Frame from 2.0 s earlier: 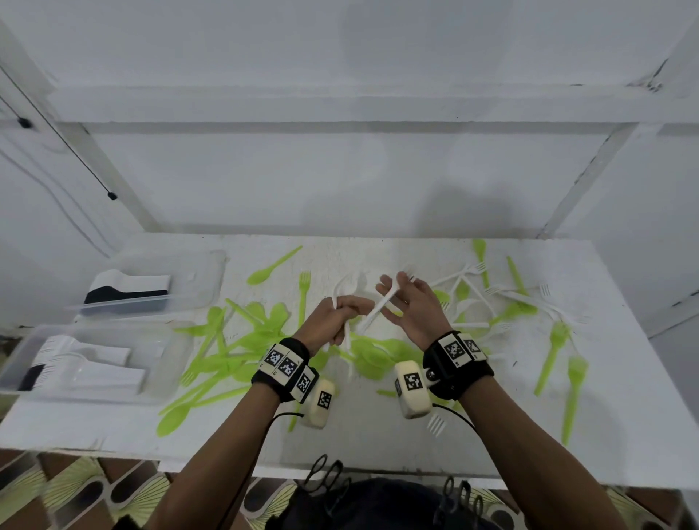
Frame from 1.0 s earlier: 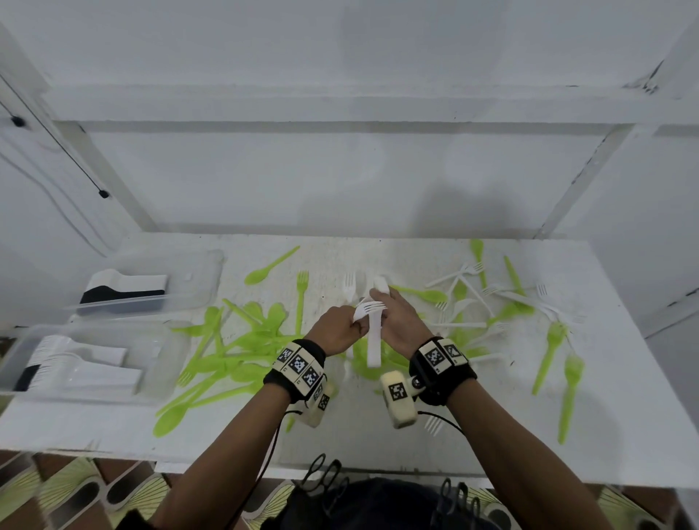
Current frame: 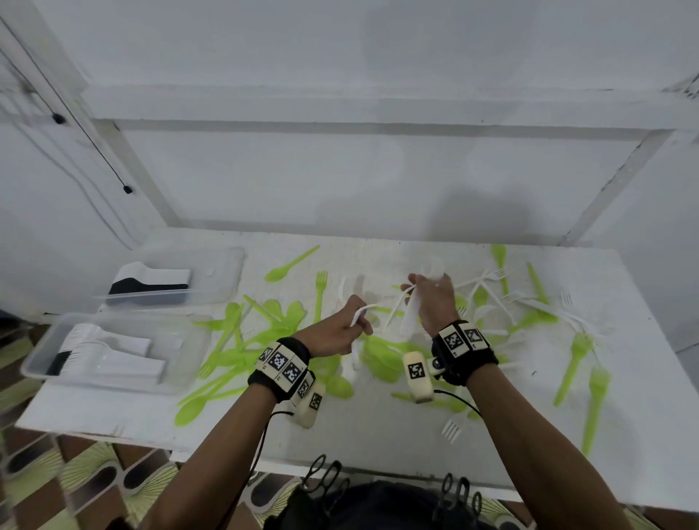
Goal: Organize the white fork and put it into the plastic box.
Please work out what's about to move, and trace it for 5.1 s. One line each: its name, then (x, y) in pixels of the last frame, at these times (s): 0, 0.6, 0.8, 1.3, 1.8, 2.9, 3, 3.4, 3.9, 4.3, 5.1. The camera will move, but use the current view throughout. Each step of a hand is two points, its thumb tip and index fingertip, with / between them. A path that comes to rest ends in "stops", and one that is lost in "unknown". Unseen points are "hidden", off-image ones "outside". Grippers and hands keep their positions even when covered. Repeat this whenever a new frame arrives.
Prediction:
stack of white plastic spoons: (413, 308) (372, 320) (375, 320) (383, 315) (368, 309) (355, 287) (349, 288) (312, 303) (202, 266) (160, 267) (155, 282)
bunch of white plastic forks: (358, 320) (351, 316) (355, 314) (361, 304) (349, 307) (338, 304) (332, 306) (231, 301) (117, 275) (105, 278) (103, 274)
left hand: (360, 323)/(365, 318) (356, 315)/(363, 295) (360, 318)/(359, 275) (364, 306)/(370, 295) (347, 311)/(348, 283) (350, 311)/(349, 287) (342, 314)/(337, 284) (234, 313)/(227, 300) (118, 289)/(120, 280) (99, 290)/(105, 287) (95, 289)/(101, 290)
right hand: (417, 281)/(424, 274) (365, 289)/(369, 288) (365, 295)/(369, 289) (377, 288)/(374, 291) (366, 280)/(366, 285) (339, 283)/(343, 272) (331, 284)/(334, 278) (293, 289)/(303, 284) (191, 268)/(203, 250) (154, 269)/(169, 257) (164, 272)/(159, 272)

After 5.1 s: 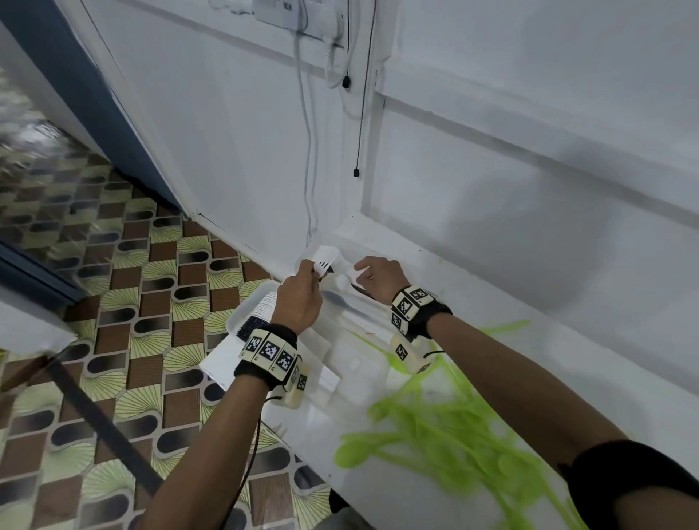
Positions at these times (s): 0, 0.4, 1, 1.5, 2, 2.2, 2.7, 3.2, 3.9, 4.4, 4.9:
stack of white plastic spoons: (355, 285) (360, 293) (368, 307) stops
bunch of white plastic forks: (323, 263) (395, 288) (592, 433) (668, 494) (672, 520) (683, 508) outside outside outside outside outside
left hand: (312, 276)/(315, 277) (383, 290)/(387, 298) (553, 432)/(594, 454) (624, 496)/outside (639, 523)/outside (650, 510)/outside outside outside outside outside outside
right hand: (366, 278)/(358, 273) (450, 314)/(434, 308) (638, 484)/(616, 467) outside/(685, 514) outside outside outside outside outside outside outside

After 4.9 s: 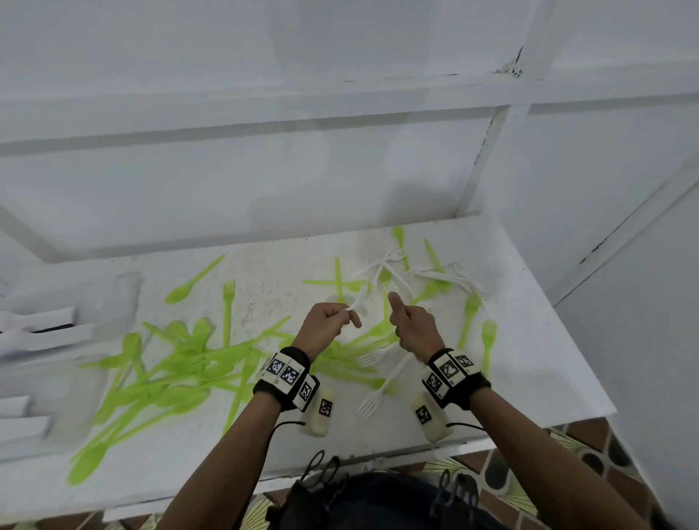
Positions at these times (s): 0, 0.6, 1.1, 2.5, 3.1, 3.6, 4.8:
bunch of white plastic forks: (354, 303) (371, 348) (350, 286) (409, 294) (418, 301) (370, 281) (326, 307)
bunch of mixed white plastic cutlery: (395, 296) (421, 321) (398, 316) (441, 315) (454, 315) (431, 295) (366, 273)
left hand: (343, 318)/(357, 331) (366, 359)/(371, 347) (367, 298)/(356, 306) (420, 312)/(409, 309) (414, 318)/(400, 319) (377, 290)/(364, 311) (337, 303)/(345, 315)
right hand: (391, 292)/(398, 326) (410, 323)/(419, 341) (386, 323)/(394, 330) (446, 325)/(440, 334) (457, 299)/(448, 303) (433, 295)/(428, 295) (379, 283)/(372, 276)

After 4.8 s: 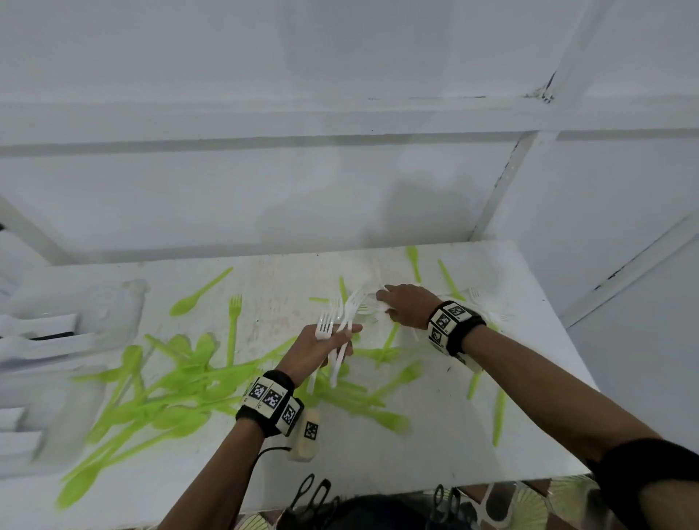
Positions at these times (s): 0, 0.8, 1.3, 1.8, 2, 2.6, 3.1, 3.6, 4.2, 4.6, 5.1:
bunch of white plastic forks: (336, 333) (352, 296) (394, 282) (376, 280) (367, 280) (372, 289) (414, 292) (421, 290) (399, 264) (435, 264) (475, 303)
bunch of mixed white plastic cutlery: (378, 296) (426, 313) (453, 327) (422, 316) (412, 319) (429, 330) (472, 333) (522, 320) (455, 284) (494, 278) (547, 319)
left hand: (348, 330)/(356, 344) (354, 307)/(365, 309) (394, 291)/(391, 285) (375, 294)/(366, 298) (367, 288)/(380, 290) (367, 307)/(381, 314) (425, 305)/(419, 312) (419, 298)/(409, 297) (403, 277)/(388, 288) (454, 279)/(452, 286) (483, 320)/(466, 313)
right hand: (391, 308)/(384, 299) (421, 309)/(411, 314) (449, 320)/(434, 316) (415, 317)/(422, 318) (410, 323)/(419, 325) (416, 333)/(426, 352) (465, 336)/(462, 333) (511, 322)/(513, 329) (434, 298)/(441, 294) (478, 280)/(488, 298) (524, 316)/(537, 339)

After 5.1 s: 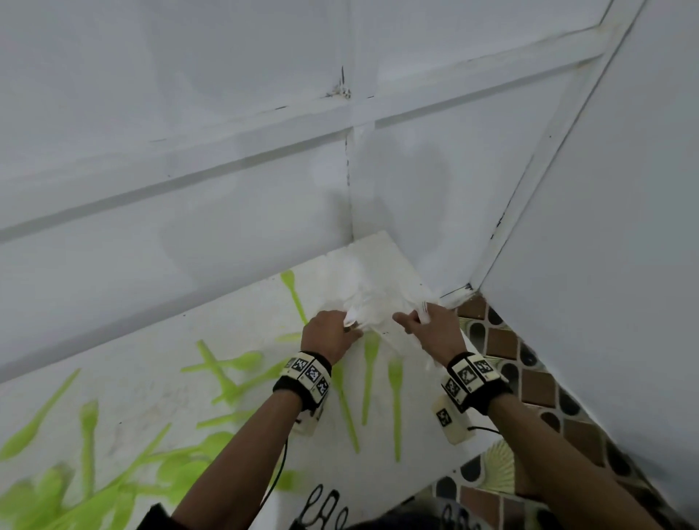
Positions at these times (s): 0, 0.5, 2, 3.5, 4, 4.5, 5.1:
bunch of white plastic forks: (354, 314) (316, 307) (222, 372) outside outside outside outside
bunch of mixed white plastic cutlery: (416, 310) (381, 308) (295, 322) (40, 406) (50, 418) (36, 436) (73, 430)
left hand: (363, 329)/(349, 326) (334, 317)/(323, 336) (244, 377)/(244, 384) outside/(17, 430) outside/(24, 457) outside/(8, 445) (3, 462)/(17, 460)
right hand: (396, 314)/(413, 332) (373, 316)/(390, 326) (281, 332)/(294, 344) (9, 424)/(36, 427) (37, 421)/(43, 433) (12, 448)/(66, 445) (39, 448)/(69, 445)

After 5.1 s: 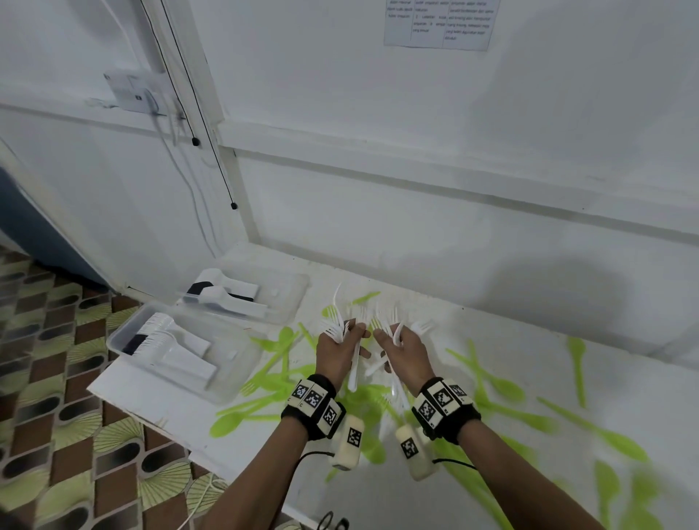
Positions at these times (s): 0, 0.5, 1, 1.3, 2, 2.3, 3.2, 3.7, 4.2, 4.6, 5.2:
bunch of white plastic forks: (345, 331) (359, 333) (355, 337) (348, 334) (341, 335) (350, 338) (353, 339) (369, 341) (363, 345) (366, 345) (354, 330)
bunch of mixed white plastic cutlery: (393, 337) (395, 319) (399, 325) (393, 332) (379, 351) (385, 353) (400, 358) (388, 341) (397, 349) (385, 350) (406, 342)
left hand: (361, 325)/(363, 329) (377, 330)/(378, 328) (368, 336)/(376, 346) (359, 330)/(365, 328) (348, 330)/(355, 342) (352, 330)/(361, 348) (355, 342)/(365, 351) (378, 340)/(384, 352) (371, 346)/(378, 351) (377, 344)/(389, 362) (370, 330)/(382, 332)
right hand: (376, 332)/(382, 343) (388, 318)/(392, 339) (390, 321)/(383, 335) (382, 331)/(373, 338) (380, 370)/(362, 342) (382, 344)/(381, 330) (386, 333)/(399, 322) (383, 323)/(381, 311) (392, 334)/(390, 342) (388, 332)/(383, 349) (394, 331)/(395, 316)

